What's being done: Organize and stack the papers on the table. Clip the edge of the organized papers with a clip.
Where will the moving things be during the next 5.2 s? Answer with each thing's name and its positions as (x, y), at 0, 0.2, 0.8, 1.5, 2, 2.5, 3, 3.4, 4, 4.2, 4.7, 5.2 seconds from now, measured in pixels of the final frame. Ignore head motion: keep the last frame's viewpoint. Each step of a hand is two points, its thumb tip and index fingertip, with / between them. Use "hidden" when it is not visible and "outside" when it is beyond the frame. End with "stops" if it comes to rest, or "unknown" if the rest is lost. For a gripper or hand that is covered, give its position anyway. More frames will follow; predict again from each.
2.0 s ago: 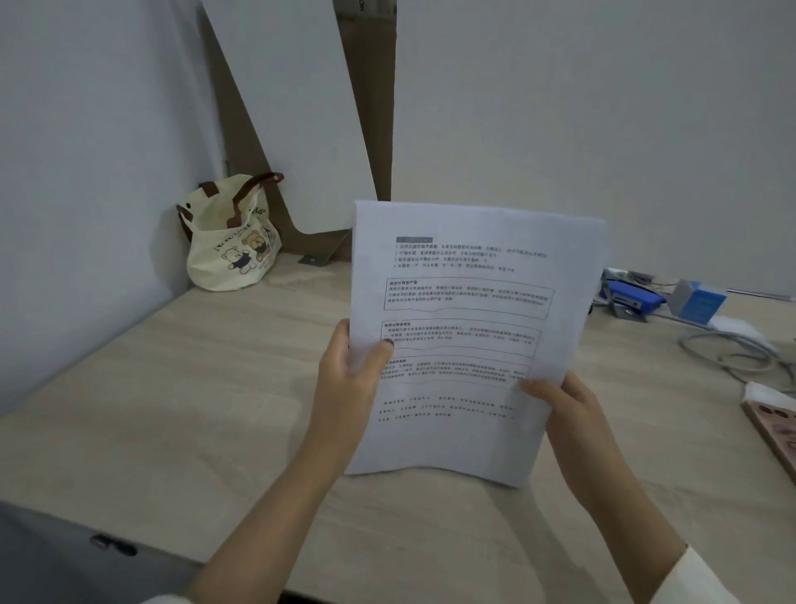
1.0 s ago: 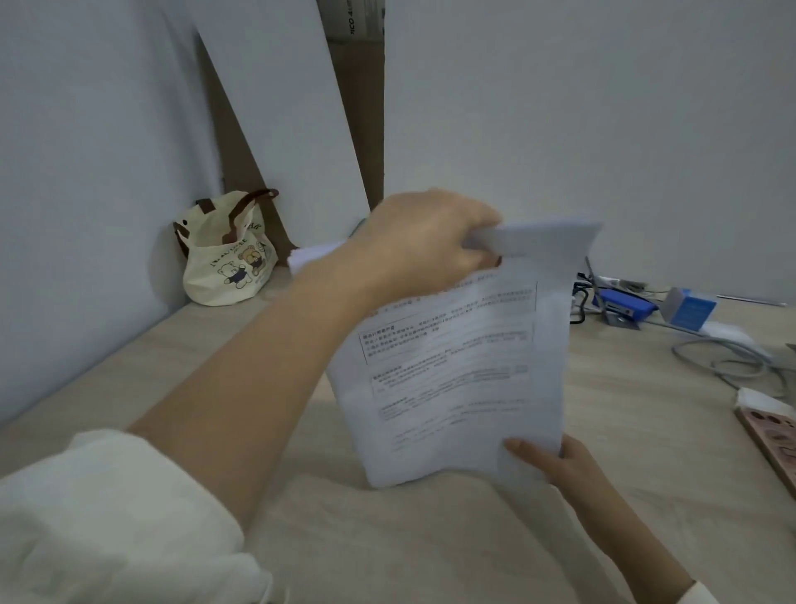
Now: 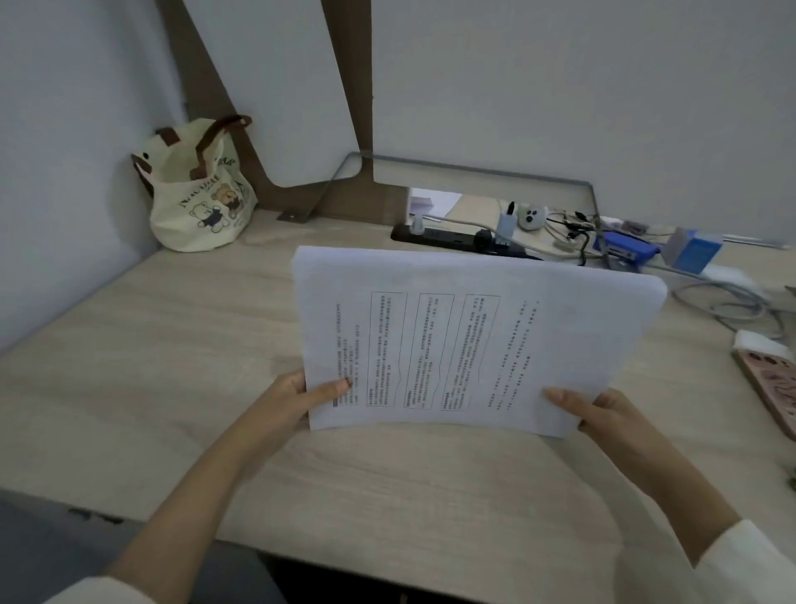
stack of printed papers: (463, 345) (450, 352) (444, 358) (475, 299) (495, 311) (500, 312) (523, 423) (582, 442) (574, 440) (528, 424) (469, 412) (474, 408)
left hand: (357, 378)/(362, 363) (351, 361)/(356, 356) (379, 375)/(383, 360) (390, 295)/(395, 260) (393, 331)/(409, 325) (404, 319)/(406, 327) (468, 385)/(456, 398) (526, 392)/(515, 385) (522, 393)/(509, 376) (477, 383)/(466, 368) (410, 375)/(401, 355) (408, 370)/(381, 361)
right hand: (559, 396)/(530, 378) (547, 381)/(528, 373) (493, 425)/(492, 383) (563, 340)/(553, 309) (580, 359)/(563, 335) (594, 361)/(572, 330) (614, 425)/(597, 410) (692, 444)/(682, 428) (727, 455)/(722, 434) (676, 427)/(663, 403) (600, 389)/(588, 381) (626, 367)/(603, 364)

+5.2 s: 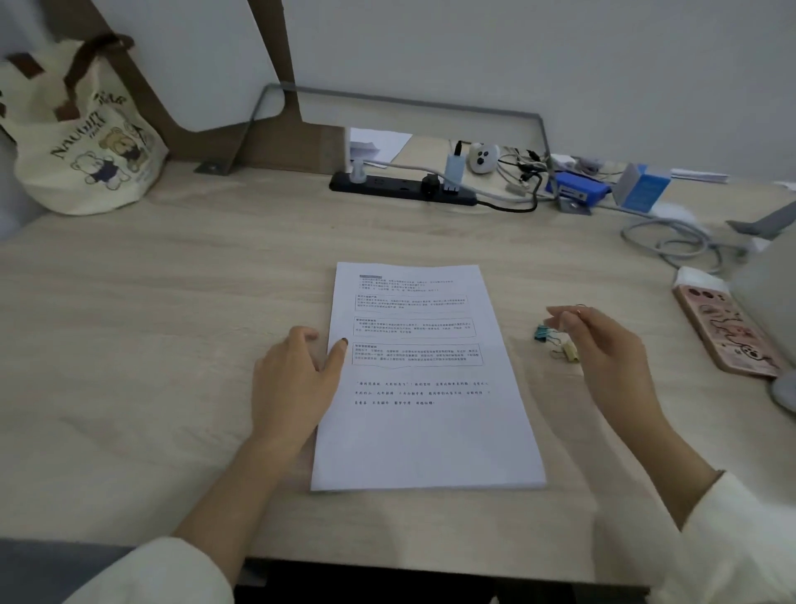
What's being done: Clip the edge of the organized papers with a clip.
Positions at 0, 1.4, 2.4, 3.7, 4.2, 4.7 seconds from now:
yellow binder clip: hidden (399, 261) (393, 284) (416, 256) (398, 265) (406, 258)
left hand: (341, 335)/(312, 327) (373, 260)/(373, 242) (382, 287)/(385, 267) (366, 261)/(355, 234) (354, 287)/(339, 260) (356, 290)/(342, 264)
right hand: (567, 314)/(545, 312) (401, 251)/(395, 268) (392, 277)/(389, 292) (418, 251)/(416, 258) (400, 261)/(399, 268) (415, 251)/(404, 265)

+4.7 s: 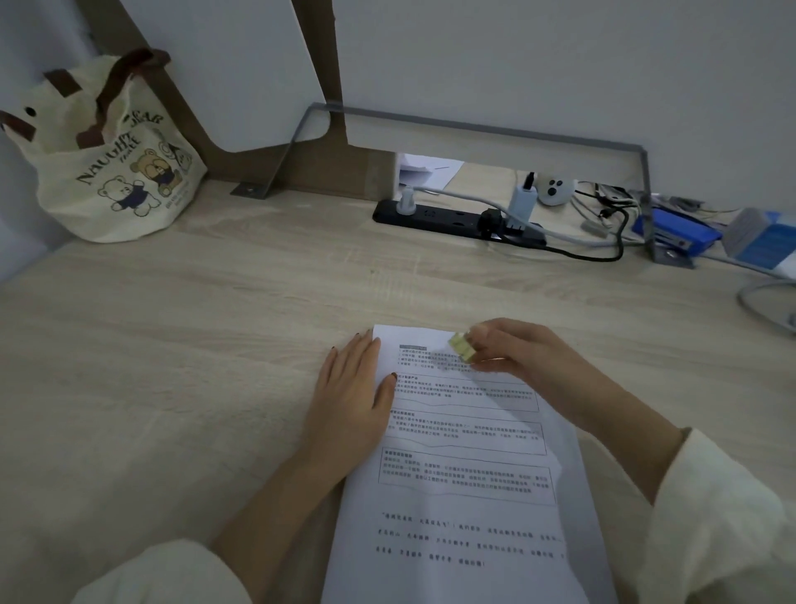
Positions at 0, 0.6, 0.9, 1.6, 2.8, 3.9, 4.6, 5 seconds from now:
stack of printed papers: (463, 463) (463, 463) (463, 463) (475, 458) (477, 439) (465, 466) (466, 448) (475, 444)
yellow binder clip: (461, 346) (438, 356) (436, 356) (436, 350) (388, 316) (394, 327) (393, 323) (390, 315)
left hand: (392, 376)/(379, 326) (417, 351)/(408, 314) (418, 352)/(408, 332) (385, 325)/(386, 330) (381, 321)/(375, 325) (399, 381)/(395, 329) (373, 333)/(383, 341) (376, 330)/(384, 331)
right hand: (473, 331)/(456, 343) (447, 340)/(433, 359) (448, 340)/(433, 360) (447, 333)/(440, 351) (388, 305)/(394, 318) (534, 384)/(528, 351) (387, 309)/(396, 318) (392, 303)/(390, 312)

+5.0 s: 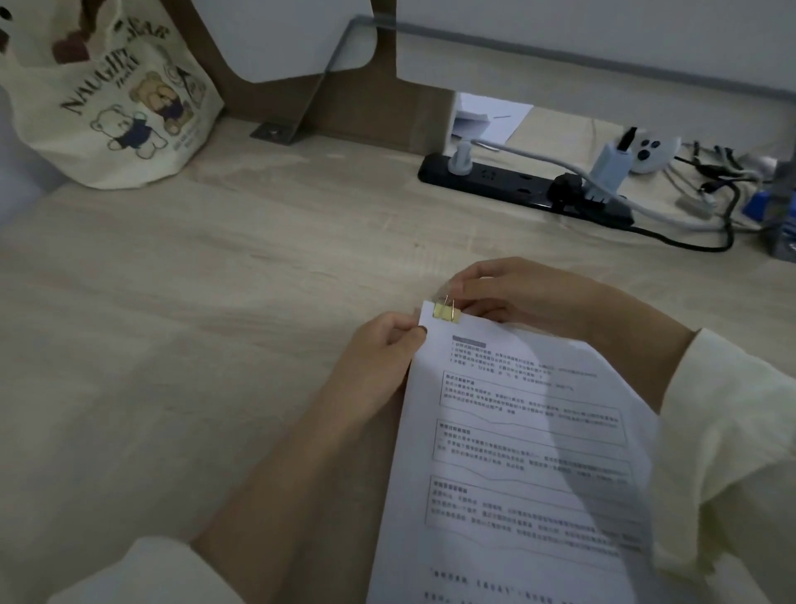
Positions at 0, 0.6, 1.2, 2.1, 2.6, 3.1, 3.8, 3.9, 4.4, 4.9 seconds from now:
stack of printed papers: (529, 467) (530, 473) (533, 477) (511, 496) (511, 496) (511, 496) (545, 509) (546, 514) (546, 509) (553, 520)
yellow binder clip: (445, 311) (451, 314) (451, 317) (468, 336) stops
teal binder clip: hidden hidden hidden (736, 545) (736, 545) (736, 545) (736, 545) (736, 545) (736, 545) (725, 577)
left hand: (424, 326)/(430, 325) (429, 343)/(444, 299) (430, 340)/(437, 300) (494, 397)/(456, 324) (477, 405)/(445, 345) (454, 502)/(438, 418) (488, 594)/(468, 466) (503, 603)/(462, 461) outside/(456, 455) outside/(459, 452)
right hand: (445, 293)/(438, 301) (443, 292)/(436, 310) (446, 294)/(437, 308) (779, 396)/(767, 406) (767, 503)/(795, 518) outside/(792, 529) (671, 515)/(697, 511) (674, 507)/(711, 519) (692, 480)/(691, 501) (732, 581)/(755, 580)

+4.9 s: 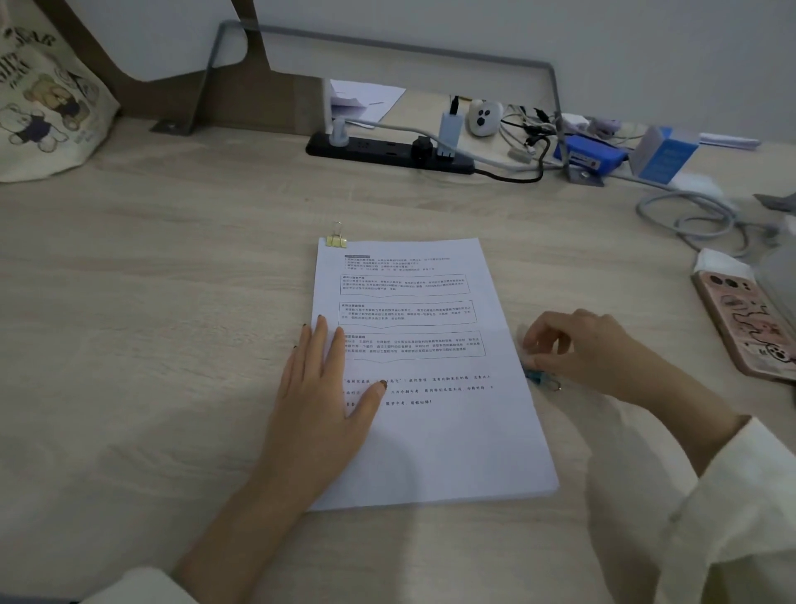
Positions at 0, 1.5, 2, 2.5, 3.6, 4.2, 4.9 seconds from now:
stack of printed papers: (417, 361) (417, 361) (416, 340) (416, 333) (415, 390) (415, 390) (420, 409)
teal binder clip: (534, 375) (405, 218) (413, 236) (405, 235) hidden hidden hidden
yellow binder clip: (587, 356) (587, 356) (587, 356) (587, 356) (587, 356) (615, 361) (521, 263)
left hand: (383, 381)/(337, 314) (392, 202)/(398, 215) (396, 263)/(382, 242) (396, 241)/(391, 238) (455, 254)/(445, 238) (492, 286)/(471, 274) (487, 276)/(492, 282)
right hand: (514, 355)/(523, 348) (410, 191)/(390, 215) (406, 216)/(405, 224) (397, 215)/(400, 219) (550, 283)/(552, 295) (610, 374)/(624, 393) (522, 253)/(515, 258)

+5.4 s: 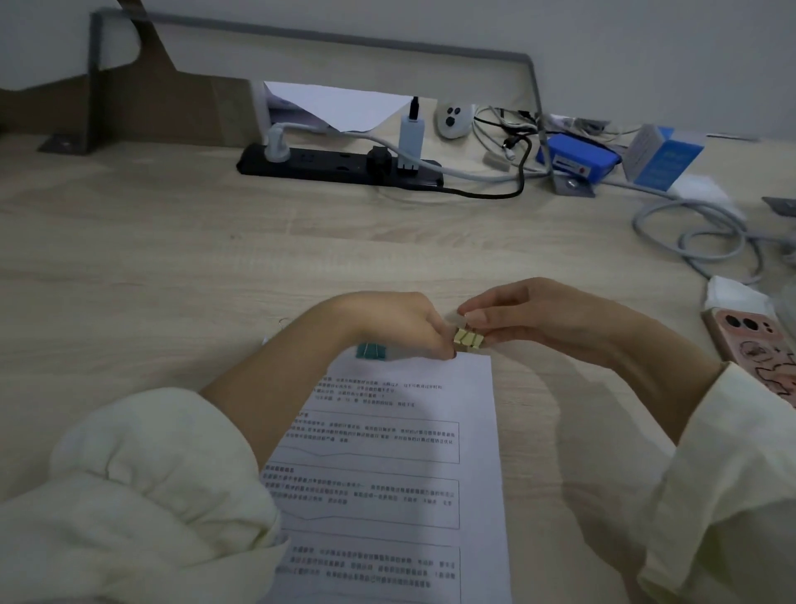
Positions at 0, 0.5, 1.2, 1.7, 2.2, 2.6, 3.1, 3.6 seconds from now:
stack of printed papers: (386, 498) (389, 491) (380, 493) (369, 489) (367, 414) (227, 324) (96, 306) (61, 267)
yellow binder clip: (468, 339) (465, 340) (465, 351) (457, 350) (171, 183) stops
left hand: (454, 353)/(448, 364) (449, 349)/(445, 359) (440, 347)/(443, 347) (433, 343)/(433, 344) (345, 227)/(356, 210) (133, 372)/(76, 340) outside outside
right hand: (470, 320)/(451, 319) (457, 311)/(456, 324) (443, 322)/(448, 333) (442, 318)/(432, 339) (434, 370)/(411, 350) (276, 312)/(285, 288) (73, 329)/(115, 282) outside/(51, 243)

